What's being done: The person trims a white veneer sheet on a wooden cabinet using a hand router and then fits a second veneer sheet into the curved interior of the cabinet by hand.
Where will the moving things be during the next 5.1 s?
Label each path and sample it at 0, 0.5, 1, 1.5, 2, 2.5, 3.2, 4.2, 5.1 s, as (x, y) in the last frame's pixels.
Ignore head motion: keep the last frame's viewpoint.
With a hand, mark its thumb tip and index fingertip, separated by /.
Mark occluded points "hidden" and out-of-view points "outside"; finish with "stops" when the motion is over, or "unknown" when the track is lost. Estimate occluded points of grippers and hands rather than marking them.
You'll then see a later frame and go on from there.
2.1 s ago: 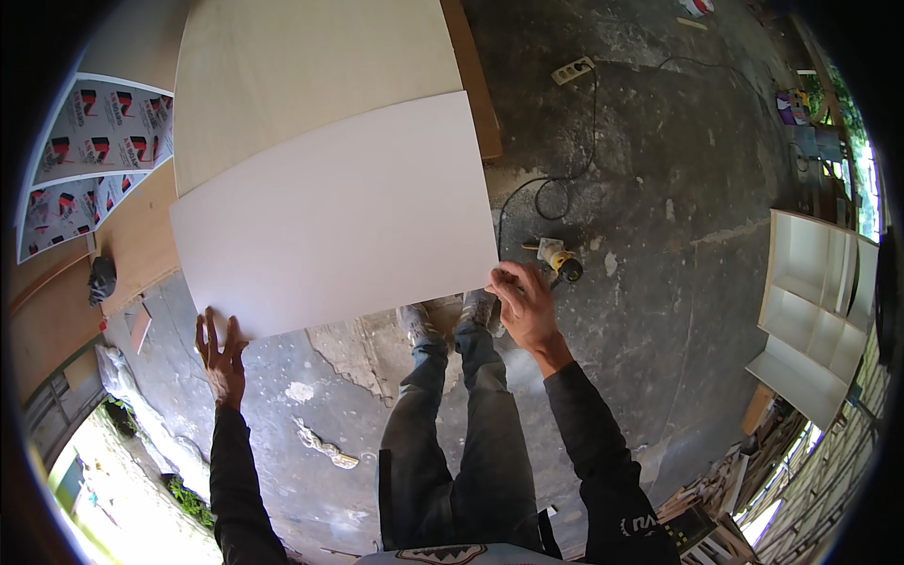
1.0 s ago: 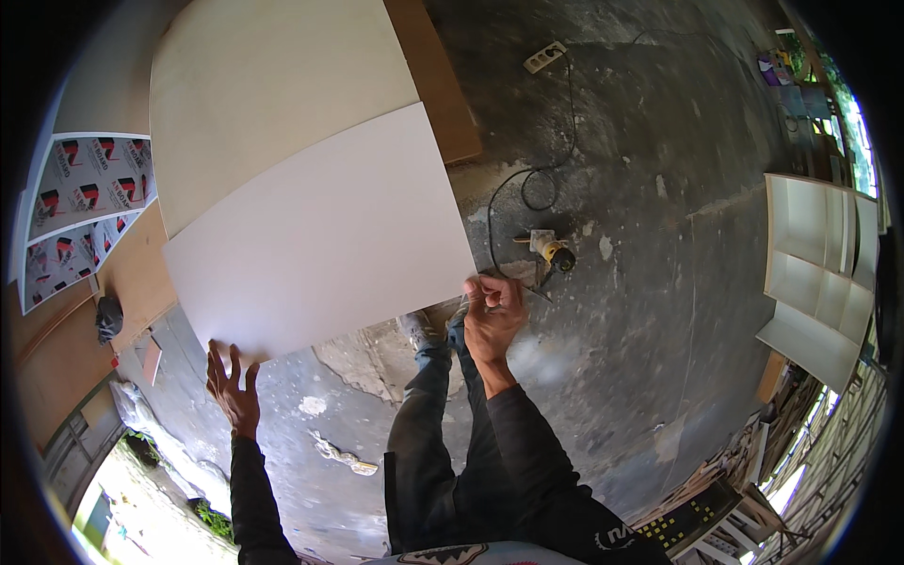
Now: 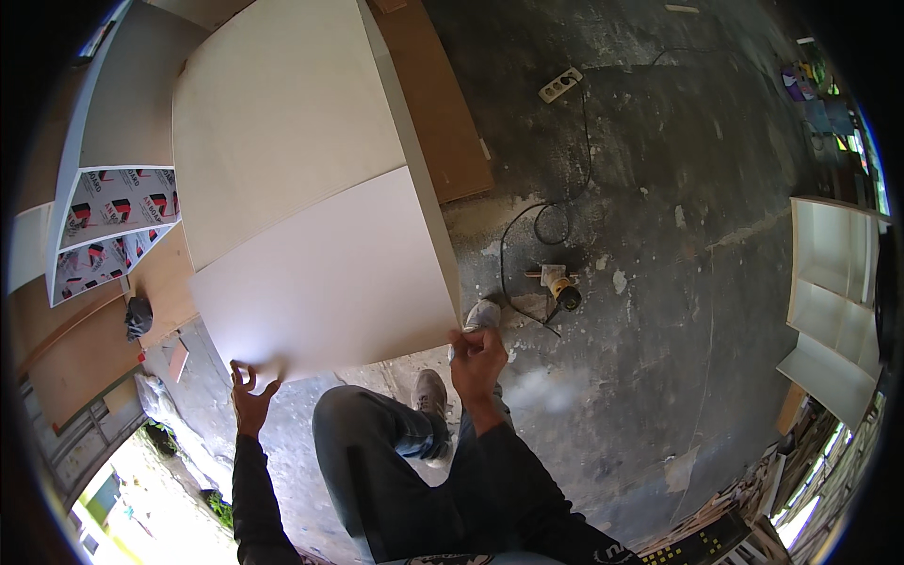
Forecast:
white veneer sheet: (323, 281) (316, 277) (313, 286) (313, 285) (311, 287) (315, 285) (310, 278) (329, 269) (329, 263)
left hand: (277, 386)/(255, 374) (310, 297)/(286, 282) (412, 192)/(389, 188) (412, 187)/(390, 194) (408, 186)/(390, 193) (406, 188)/(389, 194) (410, 198)/(412, 188) (407, 257)/(427, 250) (415, 215)/(402, 169)
right hand: (454, 332)/(466, 343) (448, 329)/(460, 340) (449, 336)/(460, 345) (451, 340)/(462, 348) (448, 339)/(459, 349) (447, 340)/(458, 348) (451, 339)/(457, 341) (441, 330)/(447, 321) (450, 346)/(460, 351)

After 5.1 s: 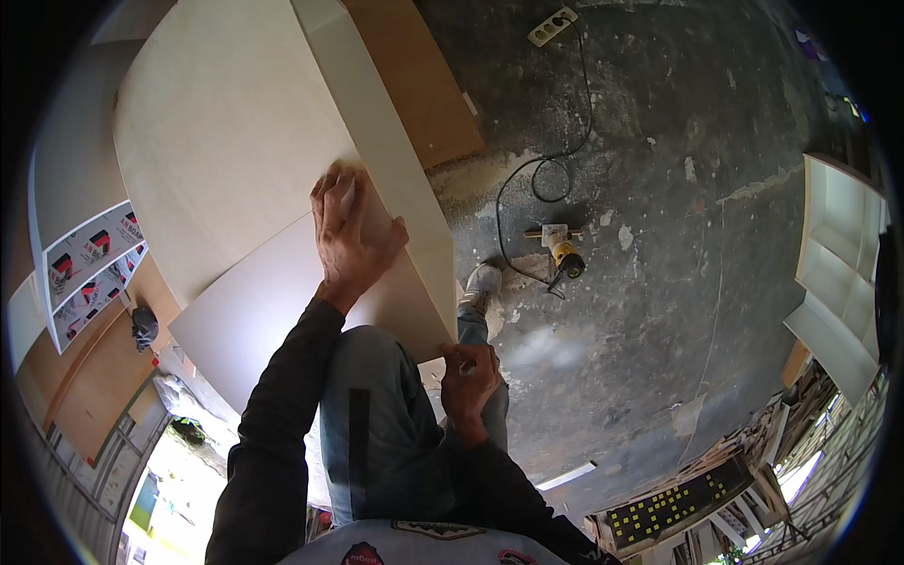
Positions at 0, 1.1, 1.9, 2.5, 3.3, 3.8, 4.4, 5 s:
yellow and black corded hand router: (564, 253) (564, 253) (564, 253) (559, 257) (596, 295) (590, 338) (550, 414) (523, 427)
left hand: (392, 217)/(368, 172) (383, 200)/(370, 189) (355, 208)/(341, 191) (323, 204)/(320, 183) (612, 353)/(664, 313) (603, 383)/(638, 334) (551, 470)/(594, 436) (506, 467)/(524, 458)
right hand: (446, 346)/(456, 351) (448, 347)/(457, 351) (533, 292)/(529, 293) (564, 251)/(564, 257) (569, 323)/(593, 300) (559, 348)/(576, 321) (522, 388)/(540, 356) (494, 403)/(511, 372)

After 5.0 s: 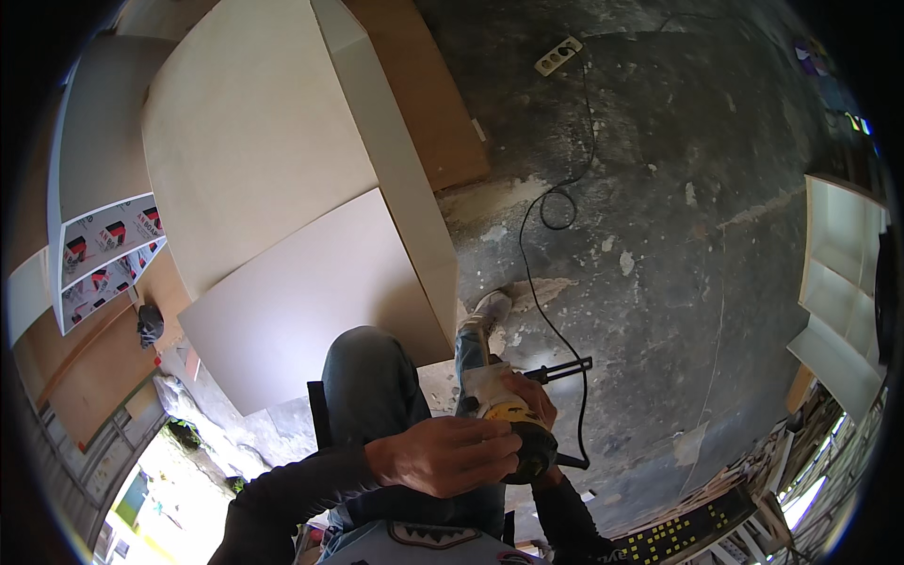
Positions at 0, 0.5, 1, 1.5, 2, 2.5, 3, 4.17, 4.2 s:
yellow and black corded hand router: (513, 424) (476, 430) (467, 419) (461, 417) (460, 410) (456, 403) (443, 382) (384, 208) (383, 203)
left hand: (496, 467)/(513, 457) (361, 284)/(334, 237) (377, 286)/(332, 223) (381, 288)/(337, 222) unknown
right hand: (489, 412)/(506, 382) (463, 411)/(482, 384) (463, 398)/(472, 375) (462, 396)/(469, 373) (459, 393)/(468, 363) (455, 385)/(465, 353) (443, 367)/(454, 331) (382, 204)/(384, 165) (381, 200)/(384, 161)

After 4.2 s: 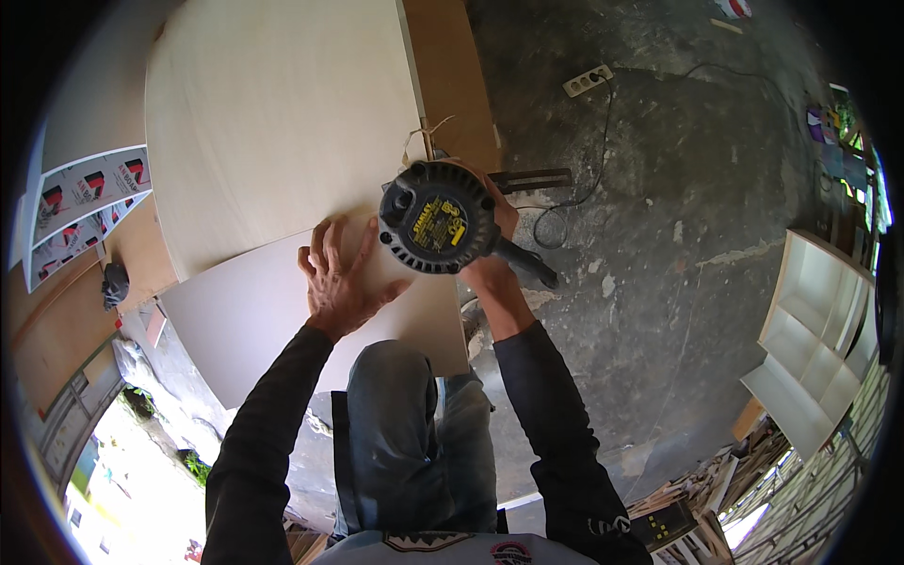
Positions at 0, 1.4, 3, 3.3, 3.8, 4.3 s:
yellow and black corded hand router: (439, 216) (523, 385) (559, 283) (560, 272) (554, 274) (551, 284)
left hand: (406, 286)/(372, 227) (528, 415)/(531, 390) (339, 389)/(341, 382) (345, 385)/(348, 374) (326, 388)/(331, 373) (211, 388)/(213, 374)
right hand: (428, 209)/(443, 170) (494, 379)/(516, 353) (535, 278)/(557, 272) (537, 268)/(558, 262) (525, 278)/(542, 273) (490, 334)/(486, 324)

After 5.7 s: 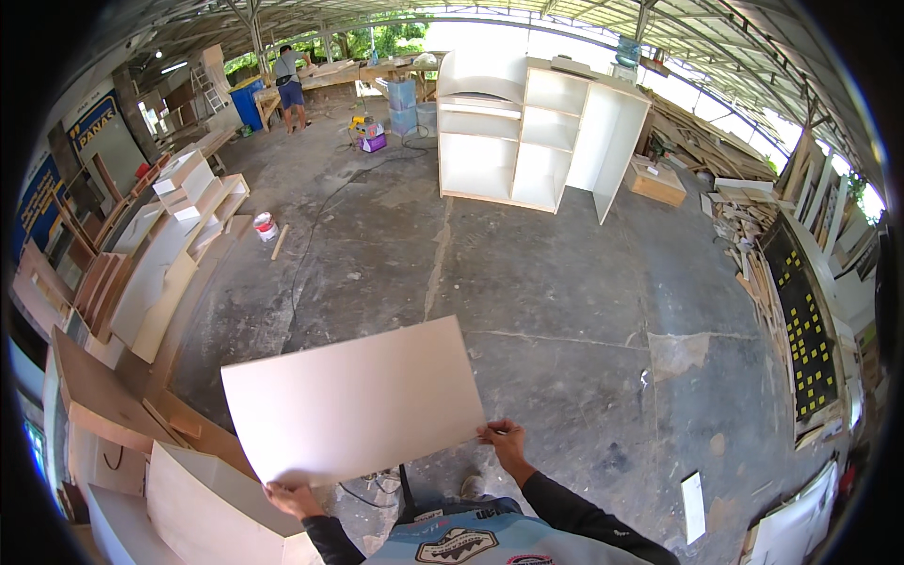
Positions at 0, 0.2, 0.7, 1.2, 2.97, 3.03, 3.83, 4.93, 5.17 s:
white veneer sheet: (355, 403) (387, 355) (447, 240) (490, 164) (491, 93) (491, 94) (497, 92) (492, 95) (489, 96)
left hand: (274, 479)/(274, 479) (279, 418)/(282, 414) (346, 248)/(346, 246) (414, 164)/(407, 168) (490, 106)/(478, 95) (490, 107)/(478, 97) (487, 90)/(463, 84) (477, 88)/(452, 85) (474, 87)/(449, 84)
right hand: (480, 428)/(486, 428) (503, 401)/(506, 397) (526, 301)/(524, 297) (555, 178)/(555, 184) (520, 96)/(521, 95) (520, 95)/(521, 94) (530, 97)/(532, 101) (508, 82)/(528, 88) (507, 83)/(528, 88)

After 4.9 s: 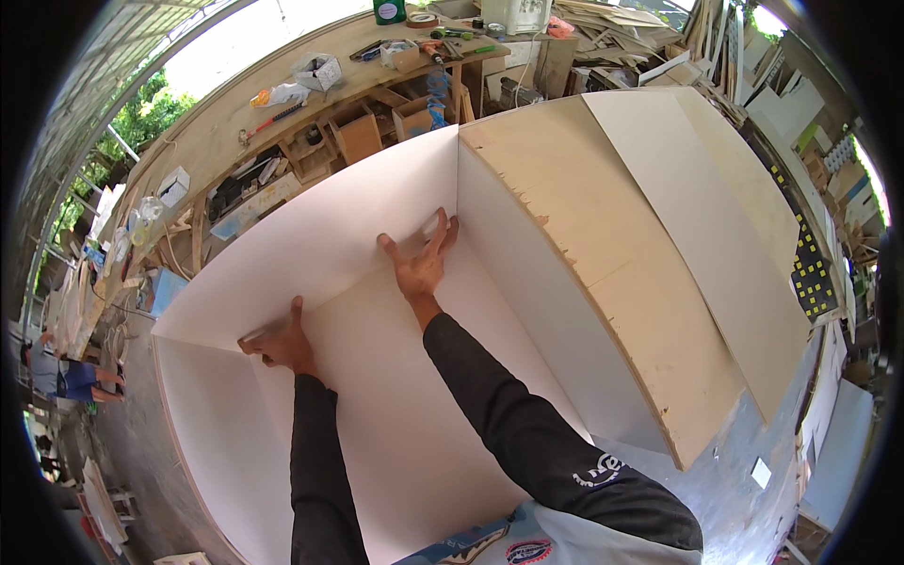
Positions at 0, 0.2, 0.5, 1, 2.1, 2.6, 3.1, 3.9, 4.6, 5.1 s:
white veneer sheet: (325, 240) (322, 243) (322, 238) (318, 241) (309, 249) (311, 251) (301, 243) (303, 251) (325, 242) (321, 241)
left hand: (298, 300)/(239, 342) (288, 304)/(232, 348) (289, 305)/(233, 349) (295, 300)/(236, 345) (276, 292)/(215, 332) (241, 271)/(193, 317) (212, 254)/(189, 309) (282, 269)/(232, 321) (284, 273)/(241, 337) (261, 292)/(229, 348)
right hand: (379, 239)/(445, 210) (373, 240)/(444, 210) (377, 241)/(446, 211) (376, 201)/(465, 157) (396, 169)/(479, 136) (391, 166)/(474, 125) (399, 160)/(484, 122) (398, 162)/(485, 123) (407, 184)/(477, 148) (380, 240)/(453, 209)

